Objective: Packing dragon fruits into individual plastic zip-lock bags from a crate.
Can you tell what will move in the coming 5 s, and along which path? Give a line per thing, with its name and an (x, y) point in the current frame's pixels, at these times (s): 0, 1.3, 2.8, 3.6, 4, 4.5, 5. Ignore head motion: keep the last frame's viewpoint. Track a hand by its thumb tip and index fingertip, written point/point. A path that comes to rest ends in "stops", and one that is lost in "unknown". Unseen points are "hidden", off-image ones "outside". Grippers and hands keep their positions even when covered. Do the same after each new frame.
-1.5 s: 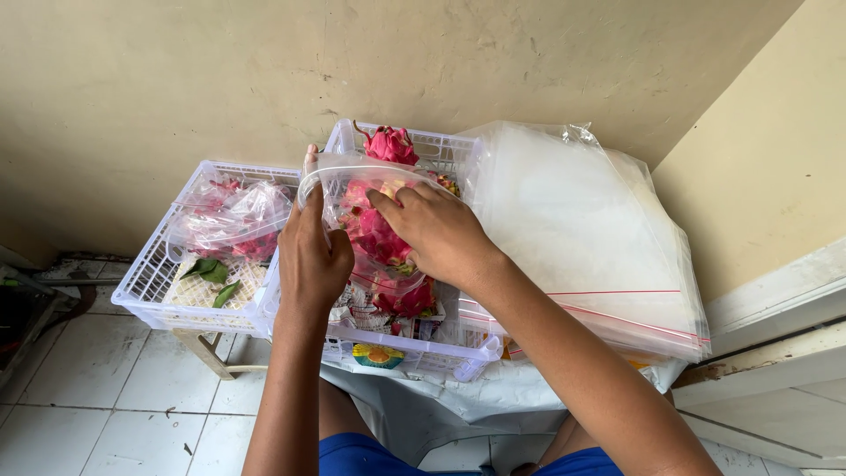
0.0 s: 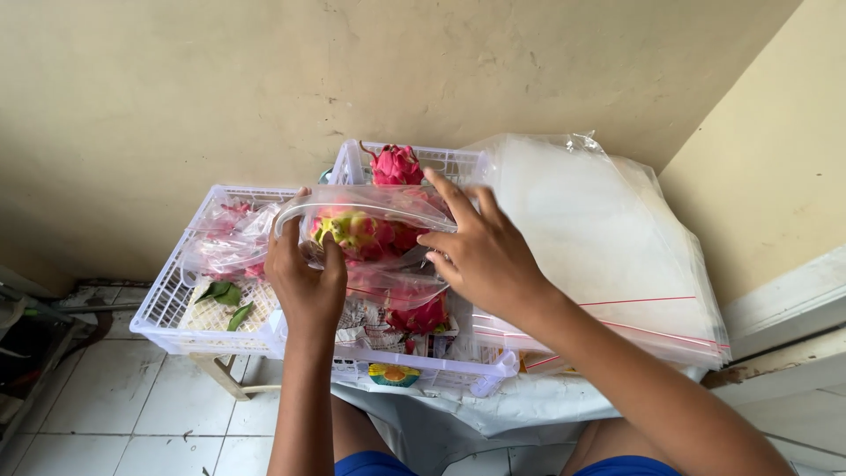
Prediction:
clear zip-lock bag with dragon fruit: (370, 241) (378, 207) (360, 280) (403, 311) (405, 314) (399, 315) (399, 318)
pink dragon fruit with yellow-green tip: (364, 234) (359, 271) (360, 305) (381, 299) (381, 301) (376, 303) (375, 306)
left hand: (324, 243)/(312, 204) (185, 173)/(264, 175) (180, 301)/(126, 296) (459, 373)/(466, 372) (455, 376)/(464, 382) (443, 363)/(444, 373) (455, 370)/(455, 380)
right hand: (441, 253)/(428, 240) (528, 140)/(531, 135) (478, 240)/(482, 236) (486, 365)/(487, 353) (481, 368)/(484, 378) (485, 354)/(492, 363) (468, 366)/(483, 376)

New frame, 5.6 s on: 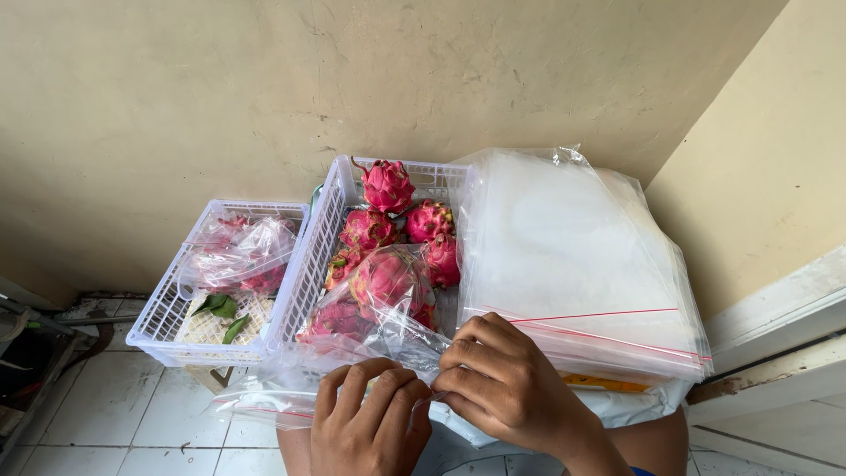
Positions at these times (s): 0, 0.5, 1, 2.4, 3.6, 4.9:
left hand: (413, 378)/(421, 390) (398, 385)/(404, 398) (389, 383)/(392, 396) (369, 381)/(373, 391) (360, 377)/(368, 390) (354, 377)/(352, 394)
right hand: (426, 380)/(444, 385) (424, 382)/(427, 385) (416, 380)/(427, 388) (408, 357)/(416, 381) (385, 364)/(399, 385) (392, 362)/(402, 386)

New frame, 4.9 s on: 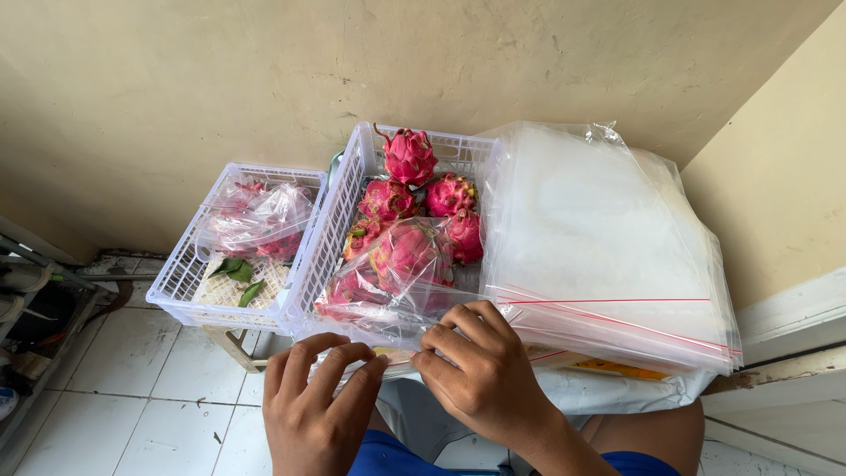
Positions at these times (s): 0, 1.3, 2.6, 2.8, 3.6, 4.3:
left hand: (378, 350)/(376, 366) (389, 348)/(391, 364) (365, 352)/(368, 366) (355, 355)/(356, 364) (341, 358)/(342, 364) (330, 356)/(329, 366)
right hand: (418, 337)/(428, 361) (411, 338)/(420, 360) (380, 341)/(394, 356) (389, 340)/(400, 358) (383, 334)/(389, 356) (371, 331)/(376, 354)

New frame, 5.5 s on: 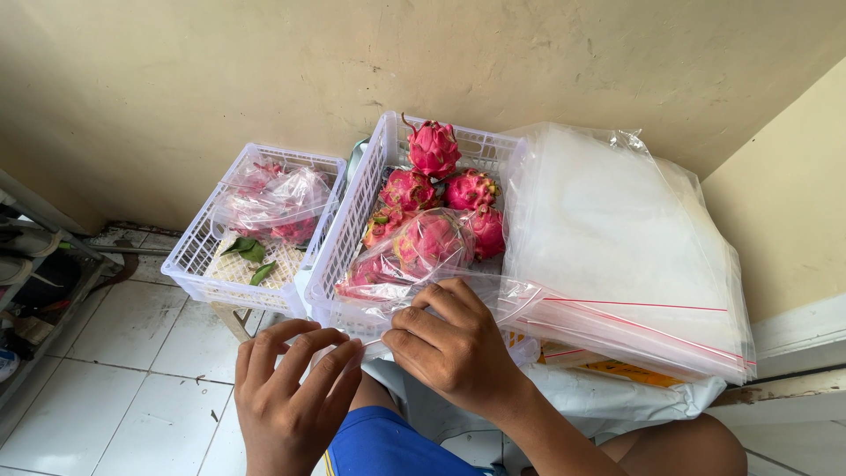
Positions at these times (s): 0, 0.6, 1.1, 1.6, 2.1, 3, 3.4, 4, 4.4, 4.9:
right hand: (389, 316)/(397, 338) (383, 319)/(388, 339) (384, 319)/(391, 340) (378, 321)/(382, 334) (372, 319)/(379, 338) (371, 322)/(376, 340) (373, 322)/(380, 340) (379, 321)/(379, 338) (379, 323)/(377, 339) (362, 325)/(366, 338)

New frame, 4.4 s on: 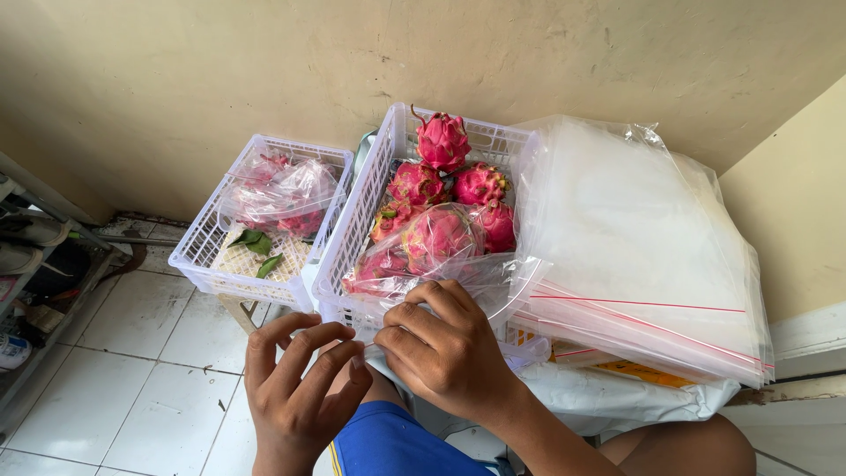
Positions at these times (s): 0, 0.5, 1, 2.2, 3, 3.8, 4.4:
clear zip-lock bag with dragon fruit: (423, 271) (425, 269) (423, 269) (428, 269) (424, 288) (447, 295) (437, 282)
pink dragon fruit with yellow-green tip: (381, 270) (381, 270) (380, 271) (387, 273) (396, 273) (412, 280) (407, 284)
left hand: (350, 341)/(356, 348) (349, 337)/(352, 346) (338, 339)/(348, 352) (361, 333)/(362, 338) (479, 337)/(469, 365) (496, 359)/(501, 385) (474, 332)/(485, 352)
right hand: (388, 322)/(386, 338) (371, 324)/(375, 338) (372, 326)/(376, 337) (398, 307)/(406, 319) (491, 342)/(503, 343) (538, 384)/(531, 382) (504, 344)/(511, 349)

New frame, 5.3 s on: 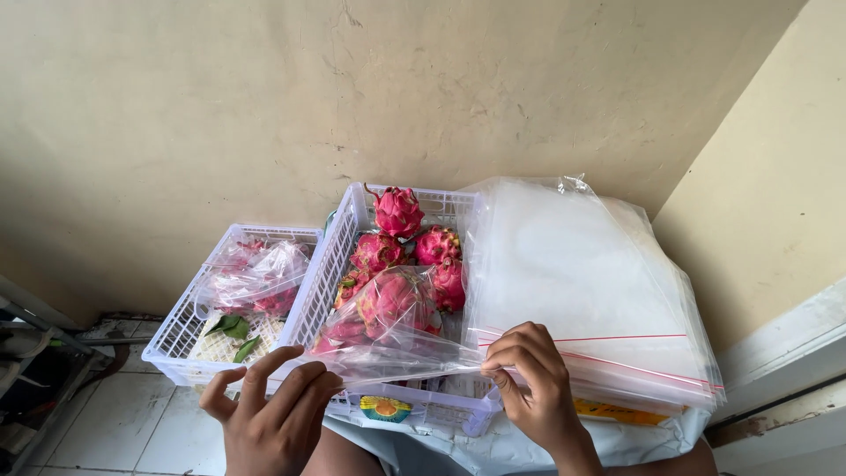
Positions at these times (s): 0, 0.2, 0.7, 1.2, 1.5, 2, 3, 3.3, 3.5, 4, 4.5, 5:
clear zip-lock bag with dragon fruit: (386, 337) (388, 336) (382, 334) (392, 336) (395, 330) (411, 332) (389, 333) (379, 328) (371, 338) (372, 316) (380, 269) (387, 295)
pink dragon fruit with yellow-green tip: (346, 337) (345, 339) (350, 336) (354, 335) (362, 333) (376, 331) (354, 337) (347, 335) (343, 337) (344, 335) (346, 306) (368, 325)
left hand: (332, 369)/(327, 387) (343, 367)/(338, 379) (456, 351)/(445, 371) (392, 353)/(378, 360) (429, 366)/(414, 357) (440, 362)/(435, 374) (270, 377)/(270, 372) (262, 374)/(251, 364) (257, 399)/(282, 372) (247, 322)/(277, 319) (331, 298)/(305, 244) (382, 369)/(353, 276)
right hand: (488, 362)/(487, 370) (485, 356)/(488, 360) (470, 365)/(470, 364) (483, 344)/(482, 352) (468, 350)/(469, 353) (475, 357)/(476, 359) (489, 332)/(488, 336) (473, 330)/(470, 331) (444, 376)/(427, 339) (467, 301)/(432, 296) (473, 193)/(467, 210) (487, 223)/(470, 225)

